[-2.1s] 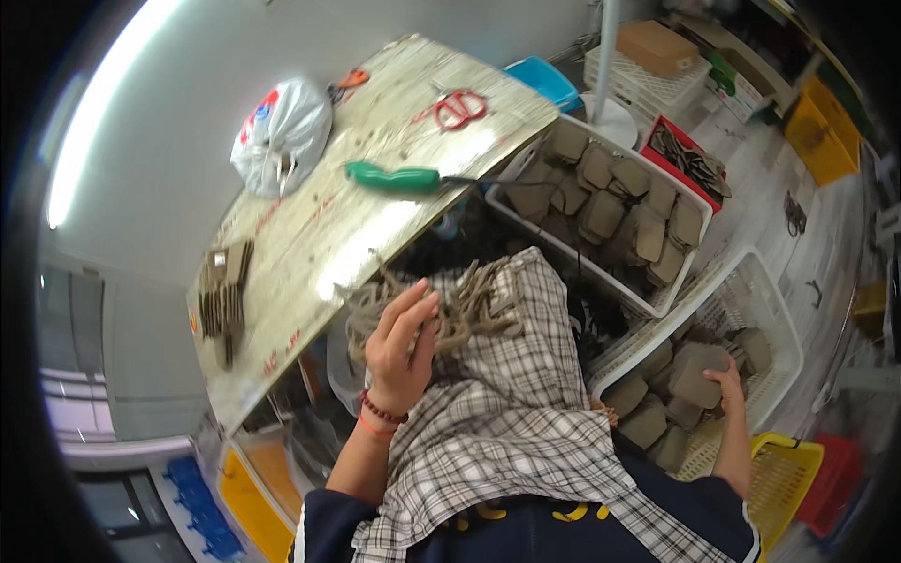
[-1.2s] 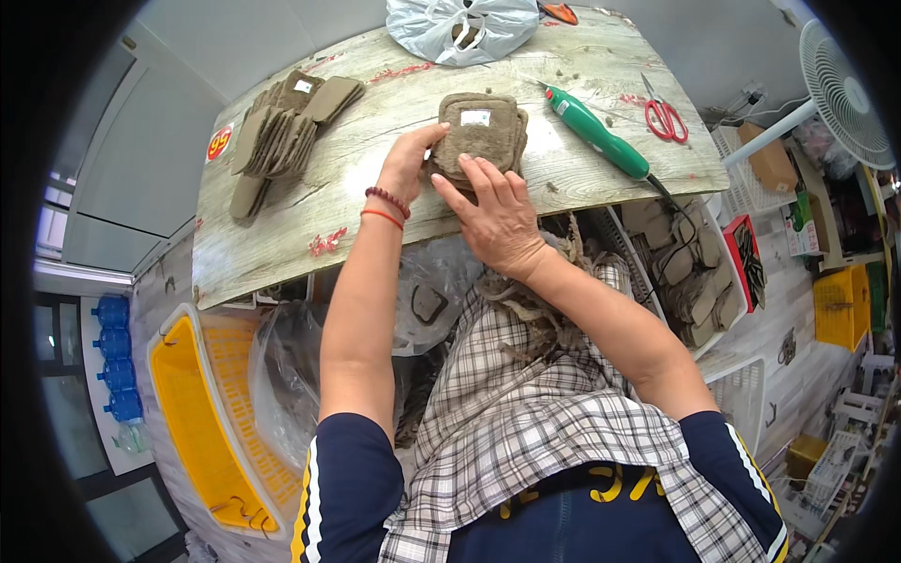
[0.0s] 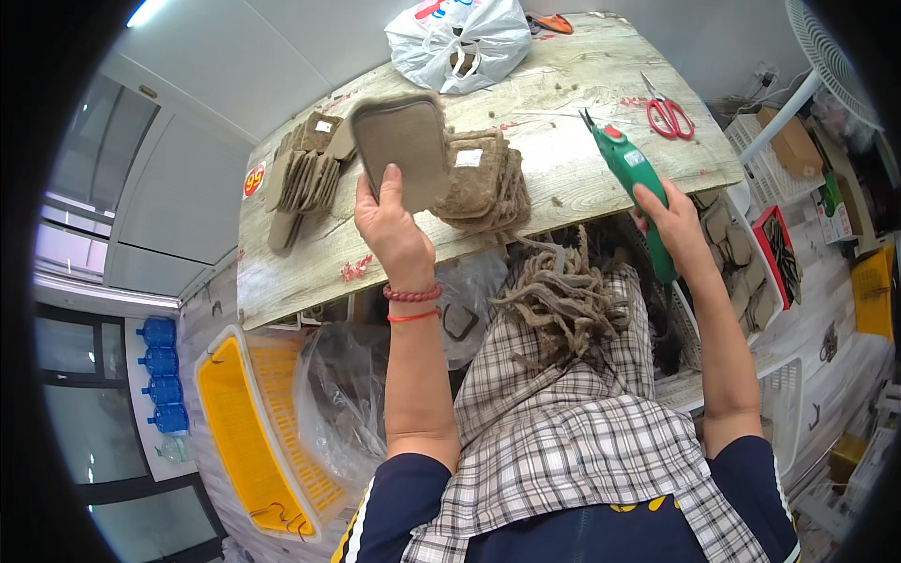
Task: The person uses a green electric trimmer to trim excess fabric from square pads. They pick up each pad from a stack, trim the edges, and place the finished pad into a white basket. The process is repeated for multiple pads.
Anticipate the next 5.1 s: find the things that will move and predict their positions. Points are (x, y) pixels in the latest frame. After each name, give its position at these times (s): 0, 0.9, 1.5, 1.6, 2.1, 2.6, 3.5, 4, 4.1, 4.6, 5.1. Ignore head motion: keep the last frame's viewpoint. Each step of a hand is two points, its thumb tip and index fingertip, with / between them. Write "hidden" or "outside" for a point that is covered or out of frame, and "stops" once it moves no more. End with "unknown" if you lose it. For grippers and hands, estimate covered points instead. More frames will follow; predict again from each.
green electric trimmer: (638, 187) (654, 307) (663, 293) (663, 291) (685, 277) (658, 302) (684, 308) (668, 322) (665, 322) (662, 323) (651, 332)
brown square fabric pad: (401, 152) (554, 202) (584, 230) (588, 235) (609, 264) (580, 236) (594, 268) (590, 294) (590, 298) (583, 315) (548, 303)
left hand: (395, 163)/(396, 151) (545, 209)/(531, 186) (576, 246)/(566, 221) (579, 251)/(570, 225) (599, 275)/(595, 250) (576, 250)/(565, 227) (571, 275)/(576, 249) (569, 297)/(576, 264) (572, 302)/(578, 269) (562, 313)/(573, 283) (532, 275)/(530, 264)
right hand: (634, 188)/(633, 193) (653, 335)/(653, 311) (662, 327)/(661, 307) (664, 324)/(663, 306) (684, 307)/(678, 301) (657, 332)/(659, 312) (688, 336)/(686, 321) (675, 356)/(681, 330) (672, 356)/(677, 331) (668, 346)/(664, 342) (662, 358)/(658, 350)

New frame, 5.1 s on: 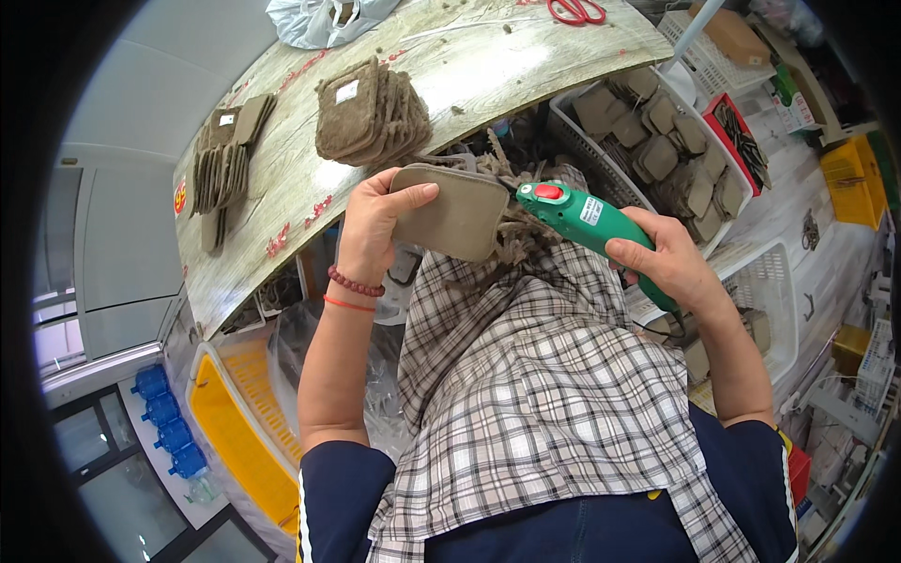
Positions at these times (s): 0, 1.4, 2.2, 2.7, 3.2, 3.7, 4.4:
green electric trimmer: (591, 222) (549, 218) (540, 222) (566, 176) (579, 189) (567, 180) (565, 186)
brown square fabric pad: (449, 211) (392, 200) (407, 205) (289, 203) (279, 192) stops
brown square fabric pad: (348, 108) (348, 108) (348, 108) (348, 108) (347, 100) (307, 90) (381, 97)
left hand: (435, 189)/(432, 178) (359, 213)/(352, 202) (377, 216)/(365, 207) (282, 218)/(270, 213) (382, 108)/(339, 103) (312, 126)/(302, 102) (393, 112)/(368, 100)
right hand: (608, 247)/(606, 242) (560, 245)/(559, 232) (552, 256)/(553, 233) (573, 202)/(577, 197) (585, 209)/(587, 206) (574, 208)/(577, 194) (573, 223)/(575, 202)

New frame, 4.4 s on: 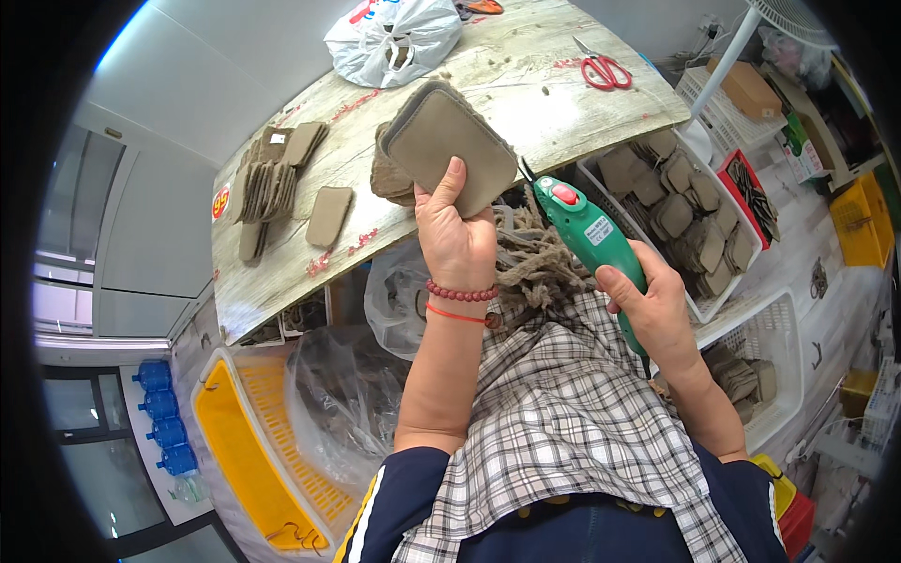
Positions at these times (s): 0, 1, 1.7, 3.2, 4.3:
green electric trimmer: (594, 239) (623, 219) (622, 253) (585, 265) (577, 239)
brown square fabric pad: (448, 148) (520, 196) (522, 231) (517, 290) (513, 276)
left hand: (454, 161)/(430, 147) (527, 215)/(511, 183) (510, 246)/(514, 198) (514, 270)/(518, 208) (503, 244)/(505, 232)
right hand: (599, 270)/(601, 254) (628, 246)/(626, 240) (632, 287)/(639, 252) (605, 293)/(602, 273) (595, 266)/(592, 259)

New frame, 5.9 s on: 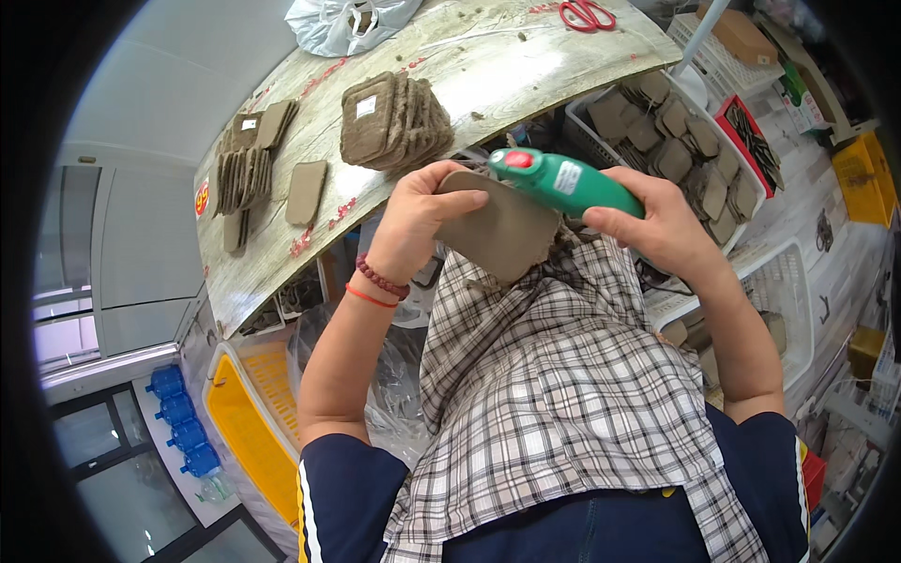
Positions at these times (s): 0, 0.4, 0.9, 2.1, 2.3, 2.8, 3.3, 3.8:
green electric trimmer: (566, 184) (604, 212) (601, 225) (589, 216) (577, 224) (570, 224) (547, 197) (605, 188)
brown square fabric pad: (498, 227) (462, 222) (466, 233) (441, 213) (435, 209) (448, 214) (474, 225) (291, 185)
left hand: (483, 194)/(482, 179) (451, 204)/(449, 187) (458, 209)/(456, 198) (415, 215)/(408, 197) (408, 212)/(399, 195) (425, 216)/(414, 197) (440, 223)/(430, 204) (287, 181)/(263, 177)
right hand: (588, 217)/(588, 200) (623, 246)/(628, 207) (624, 261)/(628, 215) (602, 249)/(609, 219) (593, 260)/(599, 230) (588, 262)/(592, 227) (563, 232)/(569, 209) (611, 208)/(613, 203)

